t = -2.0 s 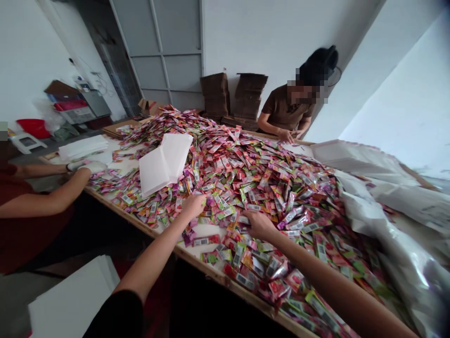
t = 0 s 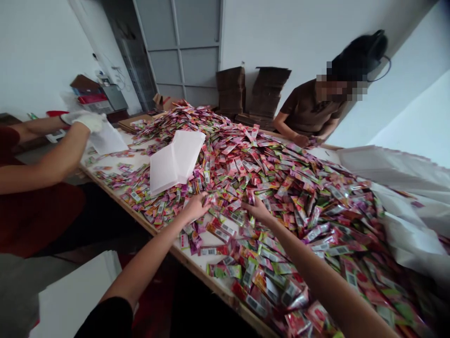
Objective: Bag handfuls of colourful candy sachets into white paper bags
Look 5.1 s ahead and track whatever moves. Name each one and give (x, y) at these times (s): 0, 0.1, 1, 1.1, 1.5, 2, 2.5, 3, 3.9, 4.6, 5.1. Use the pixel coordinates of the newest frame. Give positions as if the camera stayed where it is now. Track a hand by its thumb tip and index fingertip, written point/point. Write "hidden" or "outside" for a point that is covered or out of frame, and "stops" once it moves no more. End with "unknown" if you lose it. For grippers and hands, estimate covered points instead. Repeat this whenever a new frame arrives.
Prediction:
handful of colourful candy sachets: (207, 201) (209, 195) (208, 208) (208, 210) (201, 191) (208, 196) (203, 188) (222, 210) (250, 203) (261, 226) (273, 250)
handful of colourful candy sachets: (250, 199) (231, 193) (250, 196) (238, 188) (244, 189) (250, 213) (260, 202) (248, 224) (327, 231) (322, 255) (322, 266)
right hand: (239, 205)/(239, 202) (232, 201)/(231, 194) (244, 201)/(246, 197) (236, 197)/(236, 191) (236, 195)/(238, 192) (254, 221)/(248, 214) (258, 210)/(257, 204) (247, 235)/(241, 226) (301, 232)/(309, 234) (295, 265)/(293, 245) (294, 271)/(295, 248)

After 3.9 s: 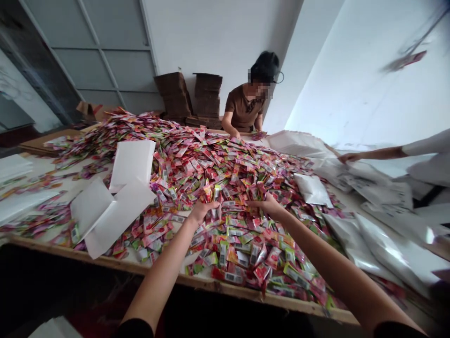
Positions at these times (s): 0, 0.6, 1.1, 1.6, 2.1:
handful of colourful candy sachets: (209, 195) (220, 210) (231, 226) (246, 245) hidden
handful of colourful candy sachets: (263, 197) (259, 214) (261, 221) (238, 191) (286, 186)
right hand: (249, 204)/(254, 203) (245, 229)/(242, 215) (246, 233)/(245, 217) (240, 195)/(236, 190) (273, 188)/(275, 185)

